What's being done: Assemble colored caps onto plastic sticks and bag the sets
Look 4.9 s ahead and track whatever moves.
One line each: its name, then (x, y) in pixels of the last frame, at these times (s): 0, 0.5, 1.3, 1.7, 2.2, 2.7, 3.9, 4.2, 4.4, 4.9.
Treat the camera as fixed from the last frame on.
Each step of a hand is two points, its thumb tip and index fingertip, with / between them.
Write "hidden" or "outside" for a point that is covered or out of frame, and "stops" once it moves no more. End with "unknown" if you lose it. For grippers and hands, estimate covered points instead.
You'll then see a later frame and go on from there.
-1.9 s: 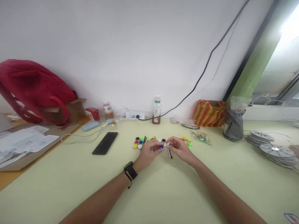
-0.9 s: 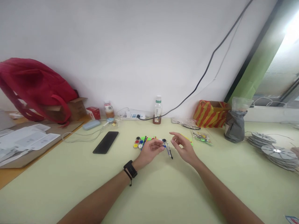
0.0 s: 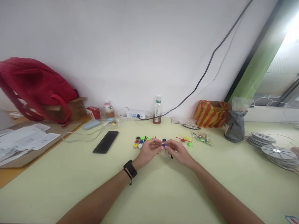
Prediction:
blue plastic stick: (165, 149) (175, 138) stops
blue round cap: (164, 144) (177, 140) (179, 142) hidden hidden hidden hidden (179, 141) stops
white plastic stick: (169, 149) (169, 149) (170, 156) (166, 146) (165, 142) (164, 142) (170, 144) (171, 139) (171, 138) (160, 148)
white round cap: (160, 140) (160, 140) (160, 140) (160, 140) (160, 140) (160, 140) (163, 150) (164, 152) (165, 155) (161, 146)
left hand: (165, 148)/(163, 145) (164, 153)/(167, 152) (167, 158)/(171, 159) (160, 146)/(164, 146) (158, 147)/(161, 143) (157, 148)/(159, 142) (165, 157)/(166, 144) (165, 157)/(167, 154) (167, 157)/(170, 154) (165, 149)/(164, 145)
right hand: (165, 147)/(164, 148) (178, 141)/(178, 145) (177, 141)/(174, 142) (169, 147)/(167, 148) (171, 145)/(167, 142) (171, 146)/(166, 144) (177, 144)/(174, 145) (181, 139)/(178, 140) (178, 138)/(177, 140) (166, 146)/(166, 148)

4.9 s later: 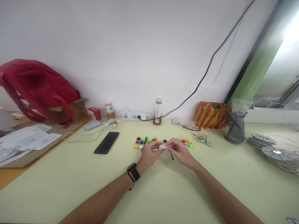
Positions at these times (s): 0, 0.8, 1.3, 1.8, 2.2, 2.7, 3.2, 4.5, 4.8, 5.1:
white plastic stick: (161, 149) (163, 150) (168, 150) (167, 150) (166, 148) (185, 138) hidden hidden hidden hidden
white round cap: (162, 147) (165, 150) (166, 146) (166, 146) (166, 147) (188, 142) hidden hidden hidden hidden
black plastic stick: (172, 156) (172, 156) (172, 156) (172, 156) (172, 156) (172, 156) (172, 156) (166, 146) (164, 138) (165, 138)
left hand: (165, 149)/(164, 146) (168, 153)/(168, 151) (167, 149)/(165, 145) (166, 148)/(164, 145) (167, 151)/(165, 147) (164, 149)/(165, 145) (165, 149)/(165, 146) (164, 148)/(165, 147) (157, 140)/(158, 140) (158, 141)/(158, 139)
right hand: (167, 146)/(166, 148) (168, 147)/(168, 147) (171, 143)/(169, 134) (169, 144)/(172, 151) (166, 148)/(166, 150) (182, 138)/(181, 140) (177, 149)/(174, 148) (171, 144)/(168, 145) (165, 151)/(166, 137) (167, 148)/(167, 139)

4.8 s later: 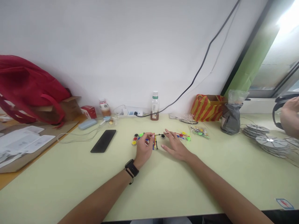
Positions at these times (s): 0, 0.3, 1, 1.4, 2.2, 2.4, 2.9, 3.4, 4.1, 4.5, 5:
black plastic stick: (160, 134) (161, 134) (162, 141) (164, 140) (166, 143) (167, 144) (163, 143) (164, 144) (165, 138) (163, 140) (160, 138)
black round cap: (163, 136) (164, 142) (164, 143) (164, 143) (164, 143) (164, 143) (164, 143) (164, 144) (163, 138) (162, 139) (160, 138)
left hand: (154, 136)/(155, 136) (155, 137)/(155, 135) (157, 143)/(159, 139) (157, 143)/(160, 140) (164, 151)/(167, 141) (165, 152)/(169, 145) (158, 142)/(159, 135) (157, 140)/(159, 136) (158, 138)/(161, 134) (163, 143)/(161, 139) (161, 141)/(159, 137)
right hand: (163, 147)/(164, 133) (165, 144)/(165, 134) (168, 143)/(168, 141) (169, 142)/(169, 140) (168, 146)/(168, 144) (169, 147)/(168, 144) (168, 141)/(169, 138) (167, 144)/(164, 141) (166, 140)/(163, 139) (168, 139)/(165, 133) (170, 134)/(174, 148)

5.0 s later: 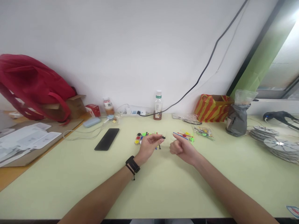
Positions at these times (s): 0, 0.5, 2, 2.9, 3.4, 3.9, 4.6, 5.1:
blue plastic stick: (178, 134) (178, 134) (178, 134) (178, 134) (176, 137) (171, 143) (169, 142) (168, 141)
blue round cap: hidden hidden hidden hidden (180, 141) (173, 145) (171, 142) (170, 141)
white plastic stick: hidden hidden hidden hidden hidden hidden (177, 150) (183, 147)
black plastic stick: (164, 138) (166, 139) (169, 138) (171, 144) (174, 146) (172, 146) (176, 148) (175, 146)
black round cap: (163, 138) (165, 138) (167, 139) (173, 147) stops
bunch of red, yellow and green capped sticks: (188, 136) (188, 136) (188, 136) (188, 136) (184, 140) (179, 144) stops
left hand: (164, 141)/(162, 137) (165, 142)/(164, 138) (166, 142)/(164, 136) (158, 137)/(158, 135) stops
right hand: (173, 134)/(177, 148) (168, 141)/(166, 137) (170, 139)/(171, 141) (174, 143)/(174, 143) (173, 144)/(174, 136) (173, 149)/(172, 143) (175, 146)/(175, 140) (180, 134)/(179, 134)

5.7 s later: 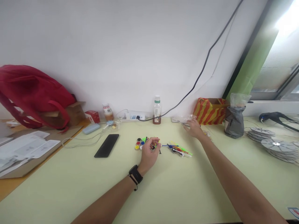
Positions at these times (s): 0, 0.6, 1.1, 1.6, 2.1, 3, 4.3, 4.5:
clear plastic bag: (186, 121) (171, 124) (169, 124) (170, 124) (165, 120) (166, 117) (166, 121) (163, 123)
left hand: (159, 144)/(160, 141) (174, 128)/(172, 120) (166, 125)/(167, 123) (165, 121)/(165, 120) (158, 115)/(156, 117) (154, 112)/(154, 114) (159, 117)/(164, 116) (160, 116)/(169, 121)
right hand: (185, 127)/(184, 124) (177, 131)/(171, 123) (172, 124)/(169, 117) (174, 120)/(175, 121) (174, 126)/(169, 112) (176, 112)/(181, 114) (178, 117)/(169, 120) (178, 118)/(167, 123)

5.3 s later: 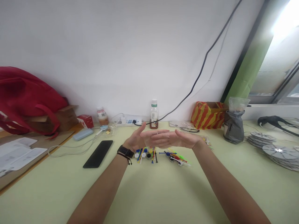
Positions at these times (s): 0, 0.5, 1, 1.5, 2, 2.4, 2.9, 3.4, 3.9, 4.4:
blue plastic stick: (166, 153) (166, 153) (166, 153) (166, 153) (169, 148) (174, 122) (164, 124) (166, 123) (157, 135) (138, 151)
blue round cap: (168, 154) (168, 154) (168, 154) (168, 154) (170, 149) (174, 122) (163, 124) (168, 123) (157, 135) (138, 151)
black plastic stick: (174, 159) (174, 159) (174, 159) (174, 159) (172, 154) (171, 127) (162, 130) (154, 138) (149, 149) hidden
black round cap: (172, 158) (172, 158) (172, 158) (172, 158) (172, 153) (172, 126) (163, 131) (154, 138) (149, 149) hidden
clear plastic bag: (159, 137) (159, 132) (161, 135) (151, 133) (151, 136) (153, 136) (151, 138) (151, 139) (150, 142) (147, 142)
left hand: (147, 121)/(167, 134) (166, 135)/(162, 116) (161, 144)/(170, 129) (153, 142)/(152, 128) (154, 144)/(155, 128) (156, 145)/(156, 128) (162, 143)/(161, 128) (160, 144)/(162, 129) (160, 143)/(165, 131) (160, 134)/(162, 124)
right hand: (175, 129)/(152, 138) (173, 118)/(158, 129) (166, 120)/(161, 134) (165, 150)/(164, 148) (170, 146)/(169, 147) (175, 121)/(177, 121) (164, 123)/(166, 124) (169, 119)/(170, 120) (165, 124)/(166, 128) (174, 131)/(172, 134)

